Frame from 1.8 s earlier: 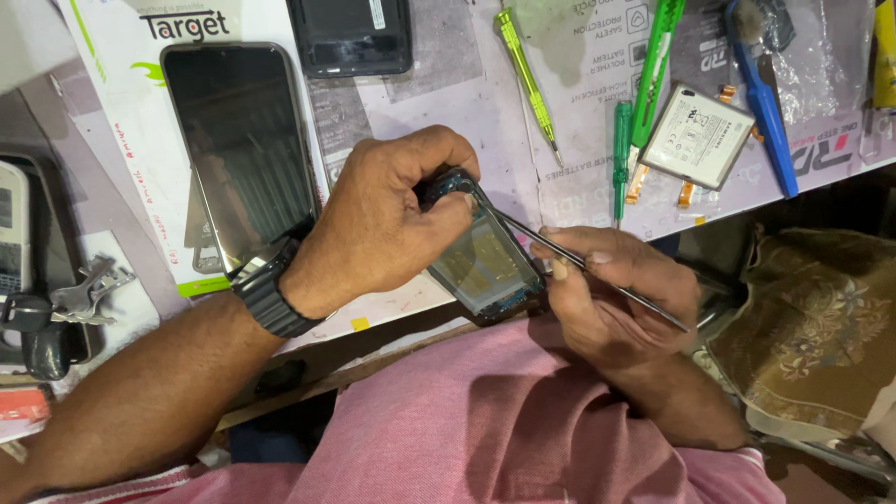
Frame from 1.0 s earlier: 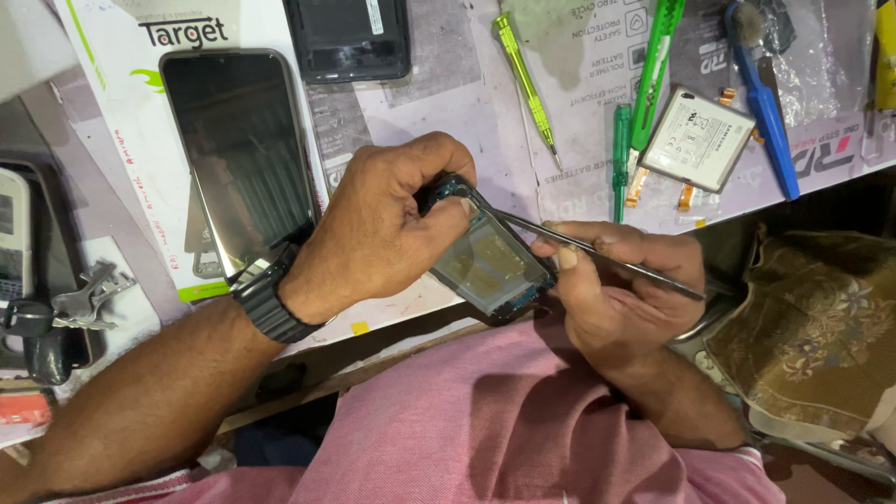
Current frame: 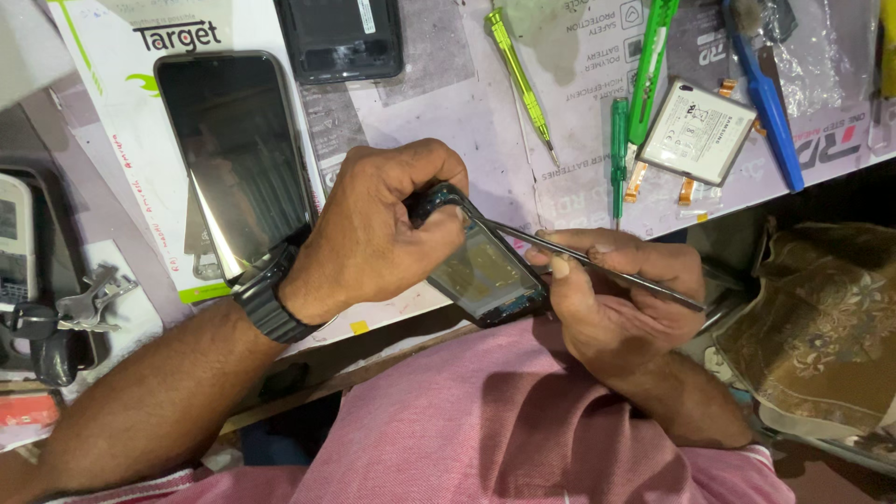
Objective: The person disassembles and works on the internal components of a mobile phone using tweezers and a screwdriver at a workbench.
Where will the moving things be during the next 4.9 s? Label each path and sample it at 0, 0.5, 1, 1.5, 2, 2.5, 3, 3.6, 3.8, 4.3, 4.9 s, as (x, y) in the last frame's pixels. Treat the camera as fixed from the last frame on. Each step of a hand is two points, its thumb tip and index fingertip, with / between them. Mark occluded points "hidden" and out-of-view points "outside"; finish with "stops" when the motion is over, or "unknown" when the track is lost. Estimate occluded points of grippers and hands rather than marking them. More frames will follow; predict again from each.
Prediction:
opened phone chassis: (476, 256) (488, 246) (490, 242) (488, 242) (485, 242) (481, 244) stops
metal tweezers: (595, 265) (592, 245) (596, 242) (590, 253) (565, 272) (555, 279) (558, 279) (556, 277) (559, 279) (557, 273) (576, 257)
left hand: (449, 210)/(458, 209) (457, 198)/(465, 191) stops
right hand: (564, 262)/(611, 235) (566, 241)/(608, 221) (568, 237)/(615, 223) (560, 249)/(611, 233) (542, 265)/(584, 260) (528, 266)/(565, 266) (526, 265)/(565, 266) (530, 259)/(558, 255) (527, 260)/(546, 250) (524, 259)/(550, 249) (545, 242)/(571, 234)

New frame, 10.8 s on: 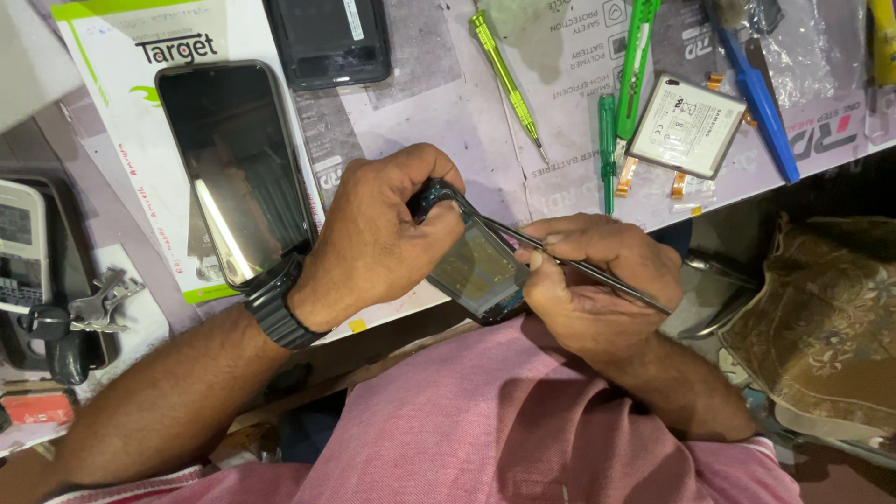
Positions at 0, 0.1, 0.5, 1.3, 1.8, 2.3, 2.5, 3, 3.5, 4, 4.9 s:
metal tweezers: (571, 263) (572, 263) (575, 259) (540, 285) (534, 284) stops
right hand: (525, 249)/(563, 241) (526, 249)/(564, 240) (532, 243)/(567, 237) (520, 258)/(543, 271) (509, 258)/(534, 265) (512, 260)/(532, 264) (510, 261)/(530, 266) (514, 260)/(536, 266) (513, 262)/(535, 269) (510, 266)/(536, 270) (504, 263)/(532, 263)

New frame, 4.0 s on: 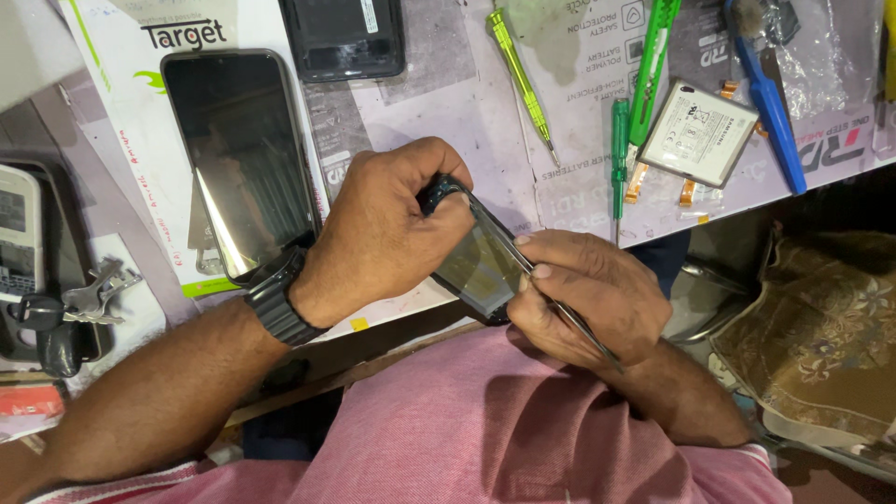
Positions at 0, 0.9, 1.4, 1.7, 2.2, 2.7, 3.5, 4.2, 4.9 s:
opened phone chassis: (476, 251) (470, 253) (471, 252) (471, 253) (467, 256) (470, 250) (456, 252) stops
metal tweezers: (549, 288) (544, 286) (547, 284) (548, 285) (545, 283) (576, 279) (578, 279) (560, 285) (552, 281)
left hand: (457, 198)/(461, 200) (447, 194)/(459, 196) (446, 195)/(459, 197) (446, 197)/(458, 201) (446, 198)/(459, 203) (462, 185)/(475, 185) (455, 186)/(469, 191) (440, 194)/(453, 196) (439, 195)/(452, 198)
right hand: (521, 267)/(549, 273) (515, 264)/(545, 266) (513, 267)/(548, 269) (515, 264)/(547, 270) (513, 272)/(548, 267) (534, 290)/(572, 262) (548, 278)/(585, 260) (535, 261)/(563, 260) (524, 254)/(551, 255)

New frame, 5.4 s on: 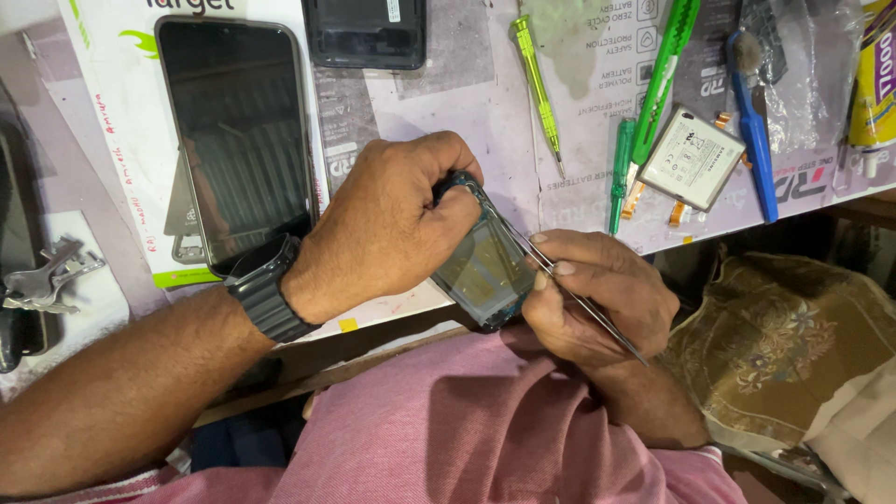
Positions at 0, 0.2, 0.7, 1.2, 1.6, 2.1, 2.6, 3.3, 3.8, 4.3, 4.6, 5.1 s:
left hand: (462, 192)/(472, 197) (464, 191)/(474, 196) (463, 195)/(473, 197) (469, 196)/(476, 194) (470, 205)/(477, 199) stops
right hand: (540, 262)/(576, 262) (539, 263)/(574, 263) (534, 267)/(569, 265) (532, 274)/(571, 266) (535, 273)/(575, 271) (536, 272)/(571, 273) (533, 269)/(569, 272) (532, 273)/(565, 272) (532, 272)/(567, 271) (530, 274)/(566, 274) (530, 269)/(568, 275) (521, 277)/(563, 278)

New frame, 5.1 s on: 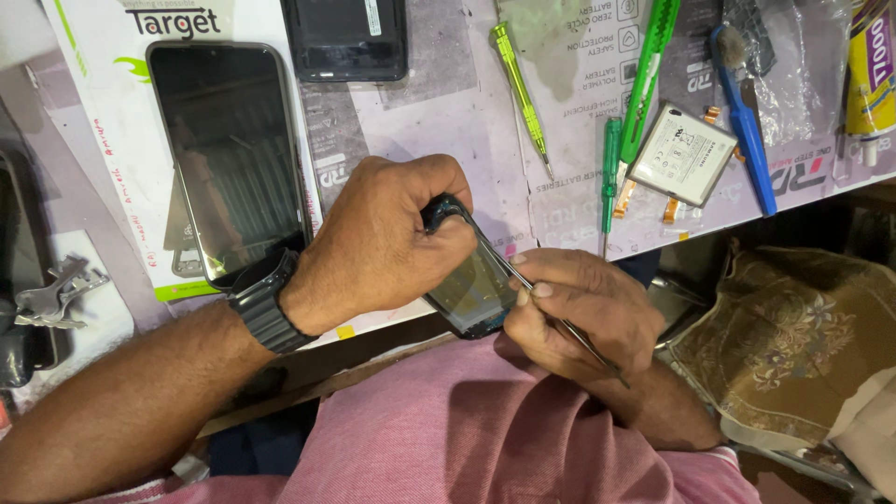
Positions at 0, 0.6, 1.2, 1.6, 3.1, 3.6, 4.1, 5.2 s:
left hand: (455, 220)/(457, 226) (455, 222)/(456, 224) (453, 223)/(460, 222) (453, 220)/(462, 223) (454, 218)/(461, 221) (449, 214)/(464, 210) (448, 213)/(460, 211) (444, 206)/(472, 148)
right hand: (509, 287)/(547, 287) (509, 291)/(545, 291) (512, 295)/(551, 297) (514, 299)/(539, 300) (509, 291)/(541, 295) (512, 288)/(549, 291) (529, 286)/(567, 288) outside

